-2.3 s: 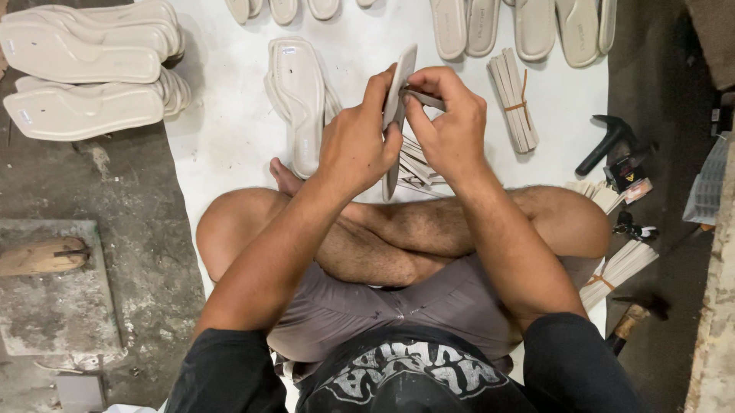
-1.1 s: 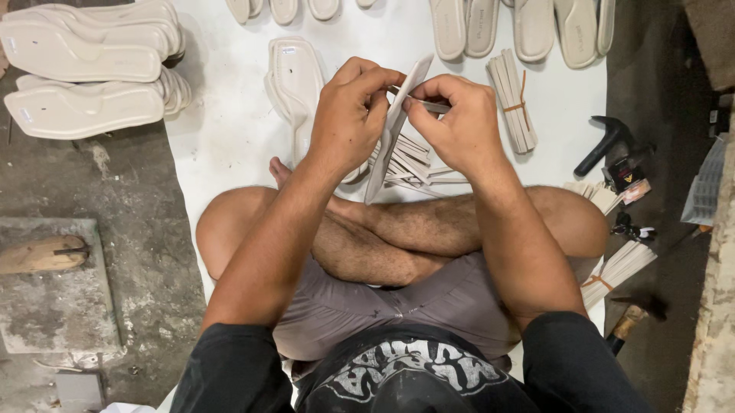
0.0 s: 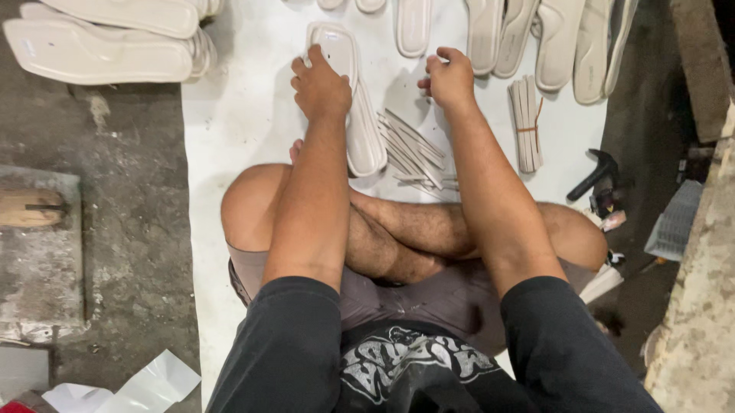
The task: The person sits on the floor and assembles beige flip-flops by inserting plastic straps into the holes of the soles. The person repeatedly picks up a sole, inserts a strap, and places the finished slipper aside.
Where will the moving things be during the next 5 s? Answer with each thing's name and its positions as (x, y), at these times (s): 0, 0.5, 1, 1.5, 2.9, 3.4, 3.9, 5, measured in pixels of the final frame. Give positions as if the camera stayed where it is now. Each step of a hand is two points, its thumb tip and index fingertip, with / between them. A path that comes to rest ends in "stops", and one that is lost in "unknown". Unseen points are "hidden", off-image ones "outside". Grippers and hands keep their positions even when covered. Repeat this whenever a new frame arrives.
beige flip-flop sole: (351, 101) (351, 85) (438, 113) (460, 110) (456, 113) (475, 72) (473, 68) (436, 108)
thin beige strap: hidden (406, 94) (457, 95) (470, 100) (482, 91) (484, 84) (494, 83) (464, 95)
left hand: (342, 82)/(312, 49) (335, 50)/(313, 2) (437, 83)/(432, 84) (447, 92)/(444, 92) (450, 112)/(464, 57) (454, 111)/(474, 59) (456, 108)/(475, 60) (444, 94)/(458, 37)
right hand: (428, 58)/(432, 52) (417, 105)/(419, 101) (469, 102)/(472, 91) (458, 97)/(467, 86) (468, 88)/(475, 77) (474, 82)/(480, 73) (475, 76)/(491, 68) (482, 80)/(469, 83)

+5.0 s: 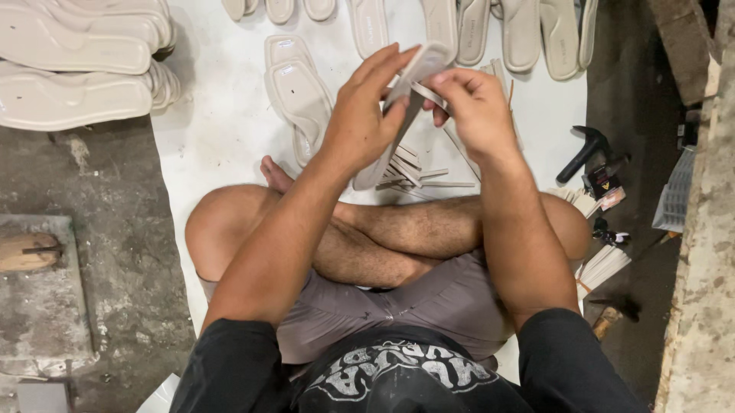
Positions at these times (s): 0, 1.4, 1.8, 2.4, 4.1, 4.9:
beige flip-flop sole: (399, 112) hidden hidden (393, 53) stops
beige flip-flop sole: (301, 106) (301, 106) (301, 106) (301, 106) hidden (395, 138)
thin beige strap: hidden hidden hidden (421, 103) hidden (441, 119)
left hand: (406, 98)/(411, 41) (339, 251)/(319, 226) (372, 223)/(356, 198) (412, 100)/(407, 81) (322, 152)/(279, 142) (402, 90)/(397, 69)
right hand: (446, 79)/(434, 84) (416, 143)/(420, 140) unknown

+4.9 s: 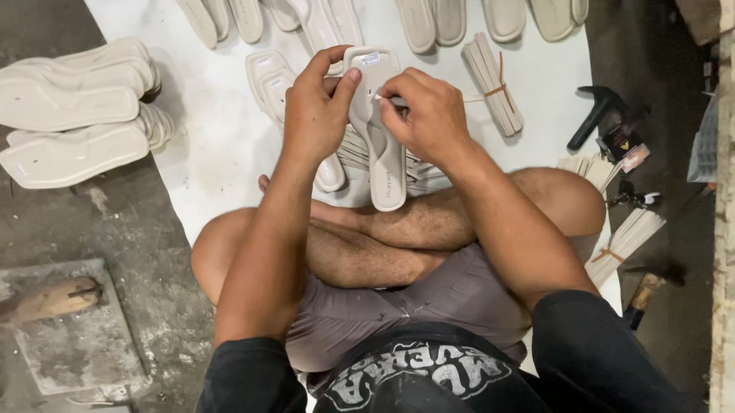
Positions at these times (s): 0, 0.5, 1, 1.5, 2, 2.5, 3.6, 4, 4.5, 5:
beige flip-flop sole: (379, 126) (376, 136) (378, 117) (384, 113) (364, 116) (377, 130) (279, 68) (278, 61) stops
beige flip-flop sole: (279, 101) (279, 101) (279, 101) (279, 101) (279, 101) (279, 101) (279, 101) (303, 125) (291, 141) (318, 167)
thin beige strap: (396, 100) (468, 95) (417, 102) (404, 87) (388, 92) (399, 95) hidden hidden hidden hidden
thin beige strap: hidden hidden hidden hidden hidden hidden hidden (363, 133) (387, 106) (410, 76)
left hand: (354, 78)/(348, 58) (382, 89)/(372, 61) (392, 97)/(383, 49) (378, 89)/(378, 50) (358, 89)/(372, 49) (359, 85)/(382, 55) (264, 29)/(228, 16) (301, 79)/(253, 67) (284, 105)/(274, 87) (329, 120)/(335, 109)
right hand: (384, 103)/(389, 96) (384, 107)/(392, 103) (389, 89)/(413, 81) (396, 83)/(421, 83) (392, 95)/(397, 84) (392, 92)/(395, 93) (402, 76)/(400, 74) (373, 142)/(375, 130) (366, 92)/(361, 106) (438, 46)/(421, 46)

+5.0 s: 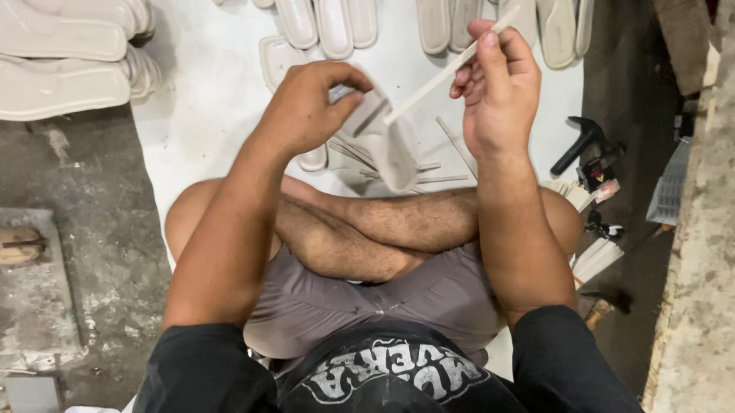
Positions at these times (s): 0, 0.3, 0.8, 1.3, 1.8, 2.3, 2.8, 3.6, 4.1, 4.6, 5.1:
beige flip-flop sole: (381, 132) (368, 92) (396, 144) (399, 141) (385, 128) (374, 128) (374, 120) (386, 92) (377, 103) (372, 120) (366, 133)
thin beige strap: (451, 67) (450, 49) (406, 88) (414, 90) (428, 103) (479, 110) (409, 101) (436, 102) (431, 99) (460, 94) (414, 101)
left hand: (359, 97)/(365, 87) (357, 85)/(351, 34) (381, 88)/(381, 84) (380, 99)/(381, 64) (382, 71)/(379, 52) (386, 71)/(381, 52) (390, 72)/(385, 49) (402, 111)/(401, 75) (393, 106)/(397, 84) (389, 104)/(391, 86) (377, 92)/(391, 82)
right hand: (485, 42)/(468, 39) (444, 61)/(434, 46) (396, 91)/(400, 78) (401, 84)/(405, 77) (393, 98)/(396, 95) (386, 101)/(389, 95) (393, 95)/(394, 84) (414, 97)/(429, 89) (410, 98)/(412, 96) (405, 103)/(411, 102) (400, 100)/(404, 96)

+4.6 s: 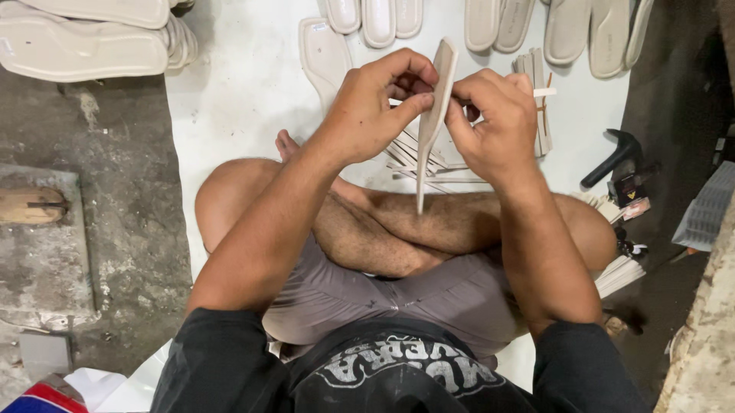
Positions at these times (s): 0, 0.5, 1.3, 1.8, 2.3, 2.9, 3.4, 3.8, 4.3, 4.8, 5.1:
beige flip-flop sole: (433, 115) (416, 127) (468, 61) (370, 44) outside outside stops
beige flip-flop sole: (325, 63) (325, 63) (325, 63) (325, 63) (325, 63) (330, 128) (421, 114) (419, 113) (427, 110) (486, 121) (499, 75)
thin beige strap: (505, 94) (453, 96) (451, 62) hidden hidden hidden hidden hidden hidden hidden hidden
thin beige strap: hidden hidden hidden hidden hidden (417, 91) (431, 84) (497, 56) (445, 84) (447, 83) (453, 87)
left hand: (429, 96)/(433, 78) (416, 83)/(432, 73) (441, 83)/(445, 37) (358, 18)/outside outside (328, 71)/(311, 34) (419, 68)/(414, 61) (413, 66)/(410, 64) (419, 69)/(415, 77) (426, 72)/(420, 73) (429, 79)/(427, 69)
right hand: (444, 98)/(452, 97) (439, 94)/(442, 90) (464, 73)/(456, 82) (467, 54)/(464, 55) (394, 125)/(406, 113) (415, 80)/(416, 79) (431, 96)/(433, 91) (506, 43)/(512, 40) (426, 82)/(435, 68) (435, 81)/(440, 71) (438, 81)/(445, 74)

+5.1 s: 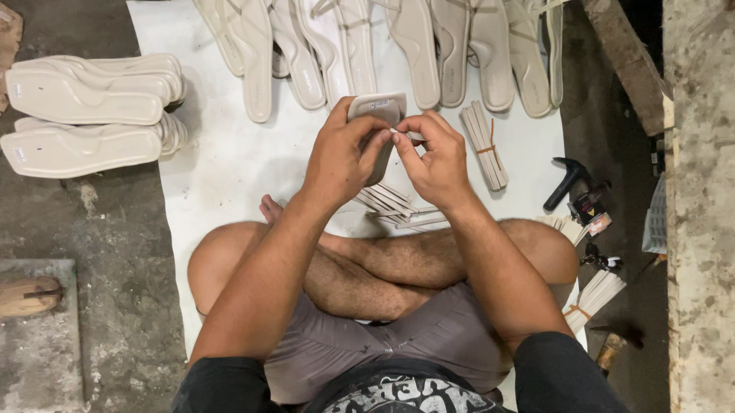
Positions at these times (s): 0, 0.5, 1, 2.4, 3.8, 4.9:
beige flip-flop sole: (377, 135) (424, 145) (457, 144) (421, 150) (380, 132) (185, 86)
thin beige strap: (408, 138) (405, 133) (461, 129) (403, 137) (380, 133) hidden
left hand: (386, 134)/(385, 126) (381, 139)/(375, 99) (382, 143)/(389, 134) (366, 131)/(377, 107) (381, 146)/(378, 131) (200, 74)/(204, 76)
right hand: (395, 134)/(400, 128) (399, 135)/(403, 129) (394, 143)/(397, 137) (391, 136)/(401, 125) (422, 113)/(417, 119) (398, 116)/(405, 113)

